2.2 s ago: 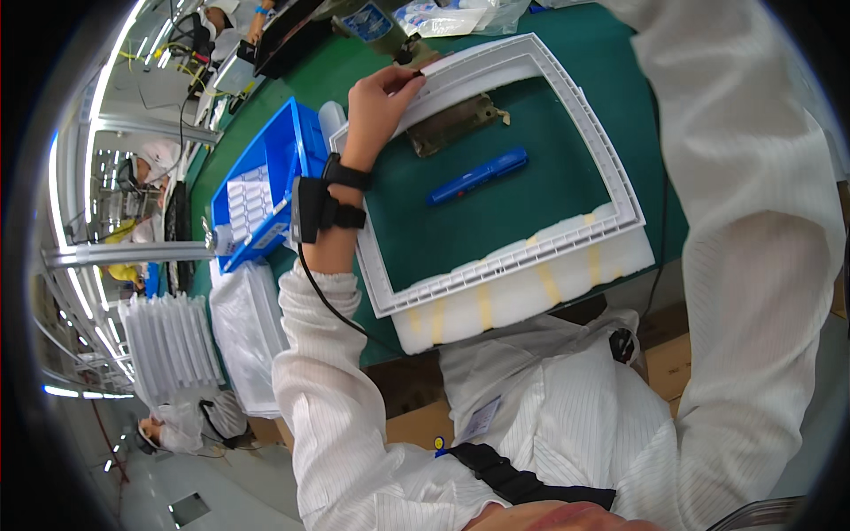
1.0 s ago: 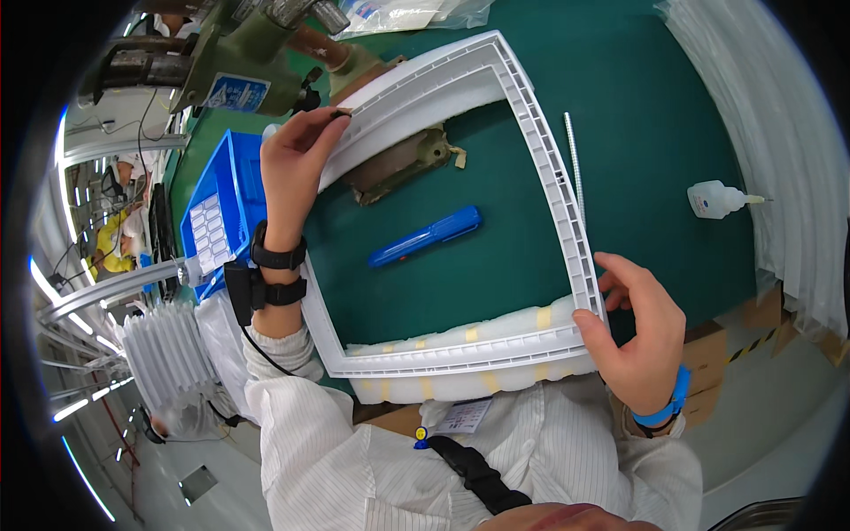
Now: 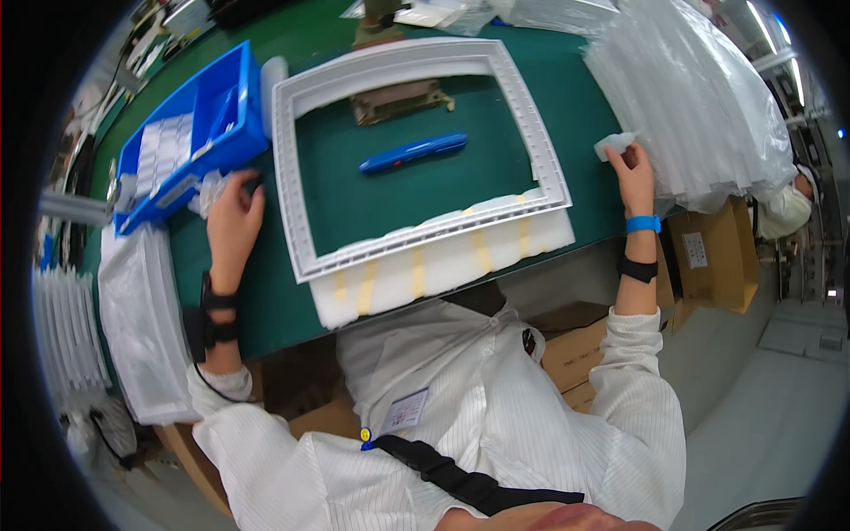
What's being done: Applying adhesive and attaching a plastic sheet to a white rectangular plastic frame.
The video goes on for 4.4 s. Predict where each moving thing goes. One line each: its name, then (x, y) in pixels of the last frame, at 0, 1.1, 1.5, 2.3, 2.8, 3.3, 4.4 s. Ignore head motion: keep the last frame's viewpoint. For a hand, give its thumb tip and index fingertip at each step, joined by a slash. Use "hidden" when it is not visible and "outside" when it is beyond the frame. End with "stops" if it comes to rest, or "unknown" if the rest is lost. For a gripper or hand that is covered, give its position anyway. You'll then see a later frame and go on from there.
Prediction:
white rectangular plastic frame: (414, 153) (408, 166) (409, 173) (408, 178) (409, 177) (413, 156) (401, 187)
small white glue bottle: (615, 146) (537, 276) (541, 274) (540, 266) (542, 266) (551, 255) (605, 273)
left hand: (259, 187)/(255, 175) (279, 169)/(276, 134) (279, 170)/(276, 136) (278, 171)/(276, 137) (277, 169)/(274, 136) (291, 168)/(281, 152) (332, 83)/(338, 76)
right hand: (611, 146)/(623, 138) (539, 286)/(540, 249) (544, 283)/(540, 243) (542, 276)/(535, 233) (549, 277)/(539, 233) (562, 269)/(556, 227) (616, 292)/(608, 253)

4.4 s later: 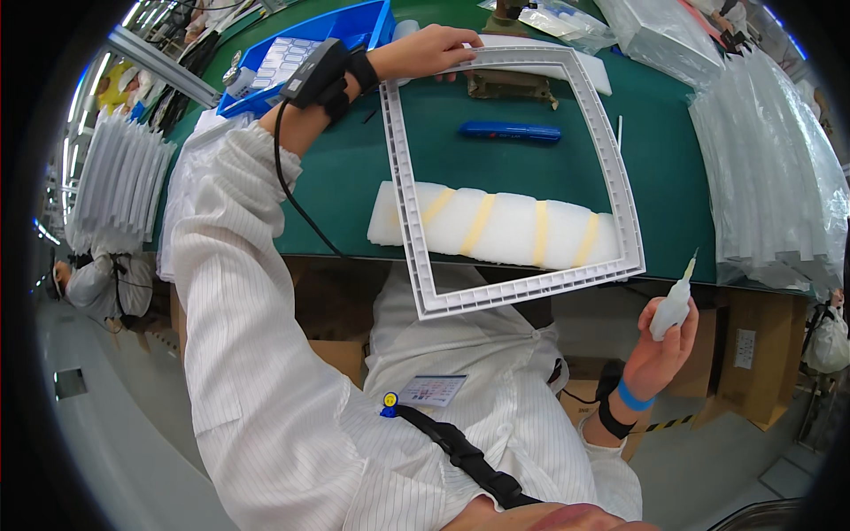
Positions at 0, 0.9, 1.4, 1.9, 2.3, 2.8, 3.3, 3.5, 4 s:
white rectangular plastic frame: (505, 173) (522, 193) (520, 192) (519, 192) (516, 167) (472, 178) (481, 160) (493, 149) (491, 156)
small white glue bottle: (671, 308) (629, 314) (630, 309) (631, 309) (667, 276) (678, 262) (683, 285) (686, 292) (622, 281)
left hand: (474, 54)/(479, 52) (494, 45)/(488, 36) unknown
right hand: (677, 327)/(679, 290) (636, 323)/(631, 290) (633, 317)/(635, 278) (637, 323)/(639, 287) (667, 293)/(669, 259) (683, 275)/(684, 252) (689, 297)/(689, 272) (691, 303)/(691, 279) (631, 295)/(626, 262)

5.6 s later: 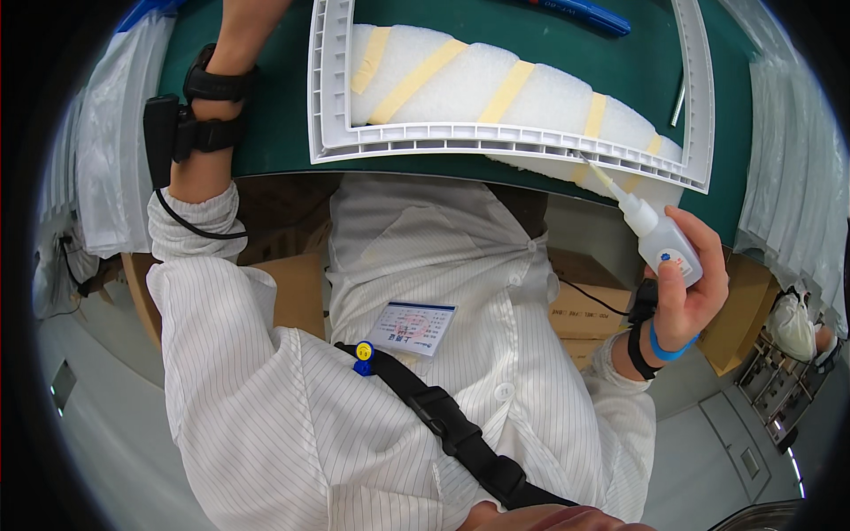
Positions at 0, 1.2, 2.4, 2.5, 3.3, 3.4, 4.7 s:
white rectangular plastic frame: (511, 46) (530, 25) (508, 28) (526, 32) (532, 76) (531, 80) (563, 16)
small white glue bottle: (664, 246) (688, 237) (698, 276) (695, 274) (645, 264) (651, 266) (732, 215)
right hand: (664, 262)/(675, 212) (690, 264)/(696, 215) (706, 299)/(706, 250) (704, 296)/(702, 245) (652, 283)/(655, 232) (655, 284)/(659, 234) (727, 237)/(731, 195)

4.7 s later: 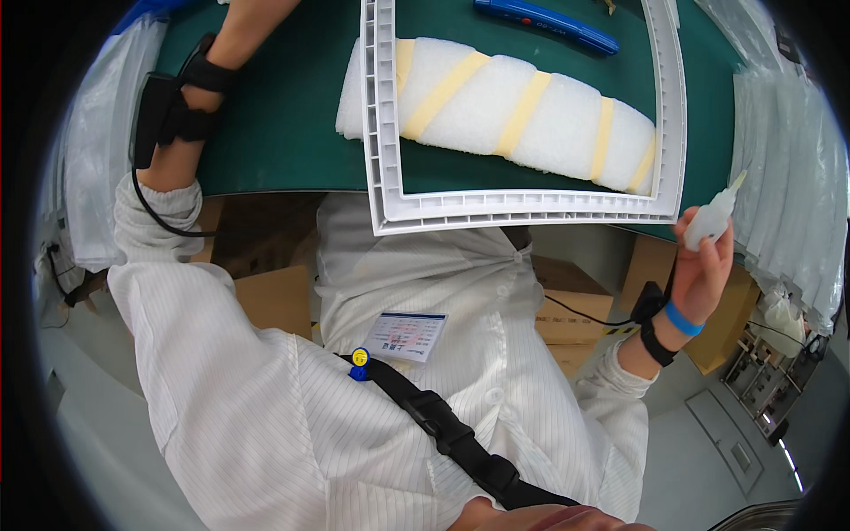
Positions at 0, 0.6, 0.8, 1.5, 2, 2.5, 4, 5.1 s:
small white glue bottle: (711, 220) (747, 127) (747, 131) (730, 114) (729, 111) (731, 99) (721, 103) (721, 103)
clear plastic bag: hidden hidden hidden hidden hidden (179, 359) (364, 276) (419, 277)
left hand: outside outside outside outside outside (147, 285)/(143, 280) (311, 306)/(320, 279) (292, 278)/(304, 276)
right hand: (706, 241)/(710, 201) (744, 131)/(744, 120) (737, 126)/(740, 118) (722, 115)/(725, 110) (718, 107)/(721, 106) (718, 92)/(724, 98) (485, 354)/(501, 268) (565, 241)/(551, 235)

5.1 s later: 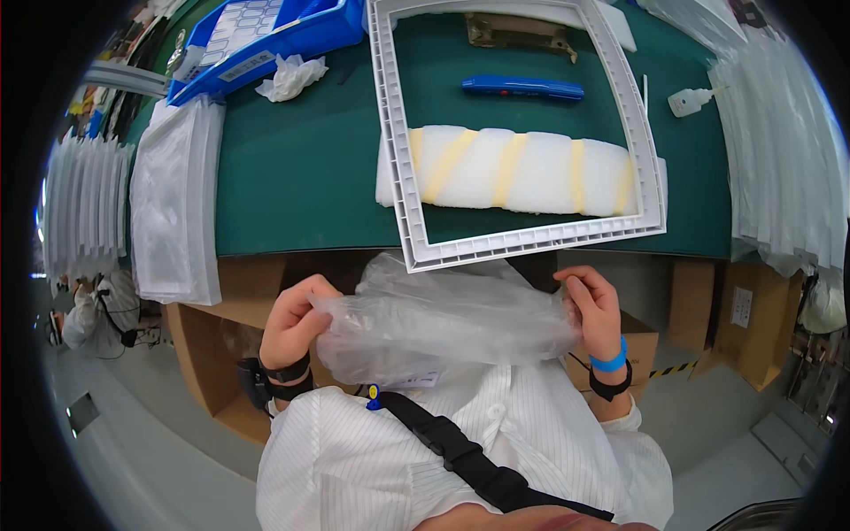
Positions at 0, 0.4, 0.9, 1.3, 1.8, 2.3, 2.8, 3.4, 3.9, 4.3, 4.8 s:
blue UV light pen: (523, 88) (523, 88) (517, 64) (578, 337) (567, 322) (705, 187) (674, 114) (674, 114) (675, 109) (599, 79) (524, 33)
clear plastic bag: (449, 329) (433, 328) (432, 281) (415, 312) (398, 310) (415, 312) (418, 307) (419, 303) (419, 302) (423, 293) (429, 286)
left hand: (328, 320)/(337, 318) (291, 269)/(296, 270) (315, 220)/(321, 221) (309, 239)/(306, 239) (311, 230)/(301, 239) (306, 238)/(298, 244) (303, 232)/(297, 235) (303, 230)/(296, 233) (303, 228)/(296, 232) (305, 232)/(307, 232) (314, 238)/(319, 237)
right hand: (570, 279)/(556, 275) (630, 297)/(614, 287) (526, 75)/(531, 58) (587, 349)/(576, 326) (576, 311)/(563, 305) (712, 212)/(703, 183) (680, 125)/(678, 105) (675, 120)/(671, 99) (680, 118)/(676, 96) (588, 52)/(587, 59) (507, 5)/(518, 21)

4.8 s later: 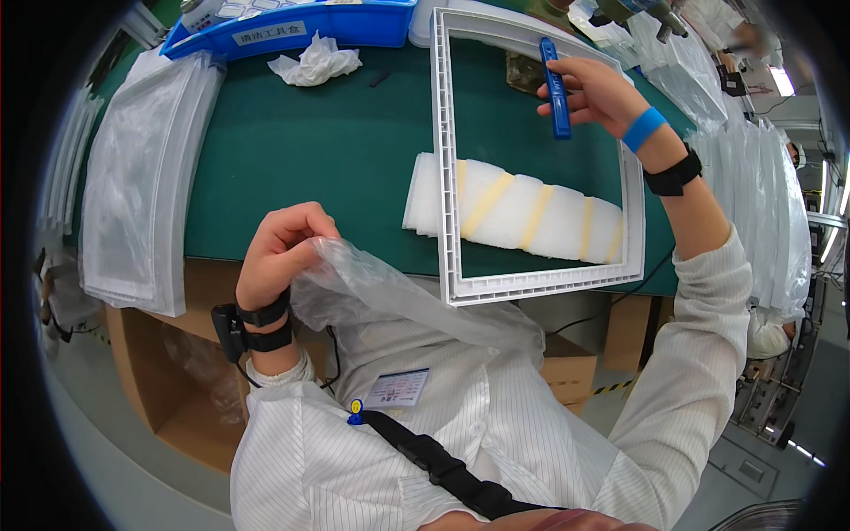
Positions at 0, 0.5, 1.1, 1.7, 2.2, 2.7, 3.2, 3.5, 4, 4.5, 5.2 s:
blue UV light pen: (555, 88) (516, 94) (493, 125) (490, 125) (485, 125) (514, 125) hidden hidden hidden hidden hidden
clear plastic bag: (405, 303) (399, 295) (399, 295) (403, 292) (404, 291) (384, 293) (416, 214) (468, 146) (515, 50) (487, 42) (465, 26)
left hand: (323, 248)/(328, 247) (325, 245)/(330, 245) (325, 241)/(330, 241) (322, 226)/(329, 228) (321, 226)/(329, 231) (314, 234)/(326, 237) (183, 103)/(202, 75) (391, 303)/(349, 223) (423, 129)/(429, 102) (461, 93)/(479, 45) (379, 55)/outside
right hand: (552, 59)/(548, 72) (523, 101)/(514, 94) (507, 134)/(500, 128) (505, 132)/(502, 129) (499, 130)/(495, 131) (530, 146)/(525, 117) (598, 152)/(569, 154) (627, 64)/(595, 50) (606, 68)/(584, 66) (554, 135)/(553, 104) (573, 98)/(557, 83)

